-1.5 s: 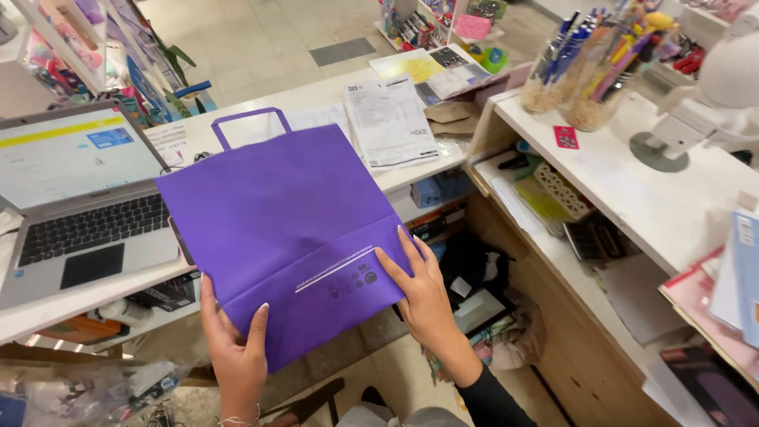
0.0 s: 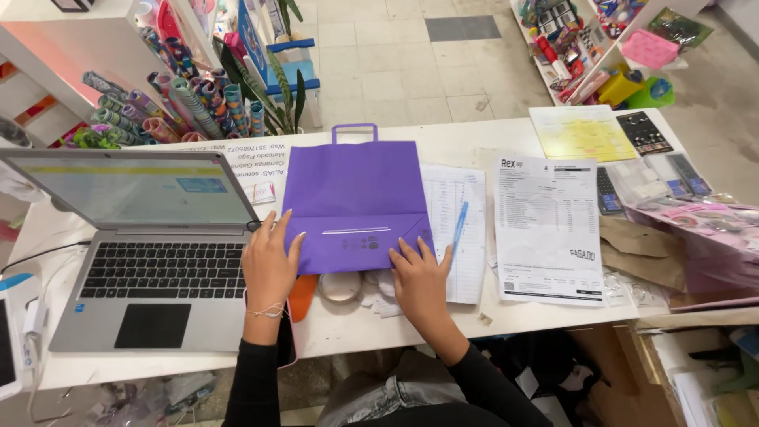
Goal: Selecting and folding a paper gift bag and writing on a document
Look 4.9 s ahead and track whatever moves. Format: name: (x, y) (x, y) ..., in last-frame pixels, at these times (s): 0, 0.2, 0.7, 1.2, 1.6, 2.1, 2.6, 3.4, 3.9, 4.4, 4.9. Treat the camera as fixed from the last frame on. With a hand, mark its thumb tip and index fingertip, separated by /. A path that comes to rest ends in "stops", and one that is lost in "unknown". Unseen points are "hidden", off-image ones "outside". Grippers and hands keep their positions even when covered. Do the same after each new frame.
blue pen: (459, 228) (459, 228) (459, 228) (459, 228) (459, 228) (459, 228) (457, 237) (504, 318) (452, 322) (496, 269) (490, 291)
small white paper strip: hidden hidden hidden hidden hidden (442, 259) (442, 259) (451, 277) (449, 268) stops
left hand: (302, 235)/(290, 212) (280, 276)/(272, 253) (232, 345)/(226, 317) (231, 322)/(232, 293) (385, 294)/(390, 268) (439, 282)/(437, 275) (444, 286)/(440, 276) (452, 289)/(442, 284) (449, 303)/(456, 280) stops
right hand: (396, 271)/(389, 253) (364, 284)/(358, 265) (275, 360)/(263, 332) (337, 314)/(332, 297) (398, 282)/(393, 271) (447, 272)/(460, 269) (465, 275)/(472, 273) (455, 287)/(456, 283) (460, 289)/(458, 280) (451, 267)/(456, 270) (452, 281)/(451, 283)

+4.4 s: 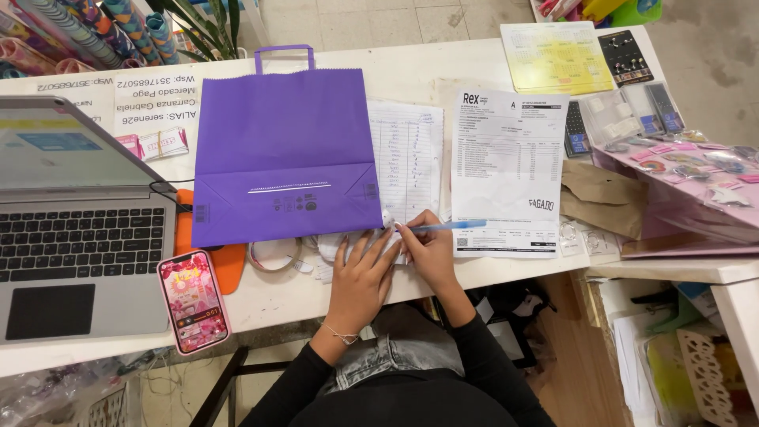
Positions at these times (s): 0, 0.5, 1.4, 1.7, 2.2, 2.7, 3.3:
blue pen: (448, 225) (441, 248) (436, 246) (438, 245) (436, 246) (437, 246) (406, 192)
right hand: (398, 225)/(404, 228) (400, 239)/(400, 241) (398, 234)/(398, 238) (400, 234)/(400, 240) (401, 233)/(401, 239) (403, 233)/(402, 240) (410, 228)/(422, 233)

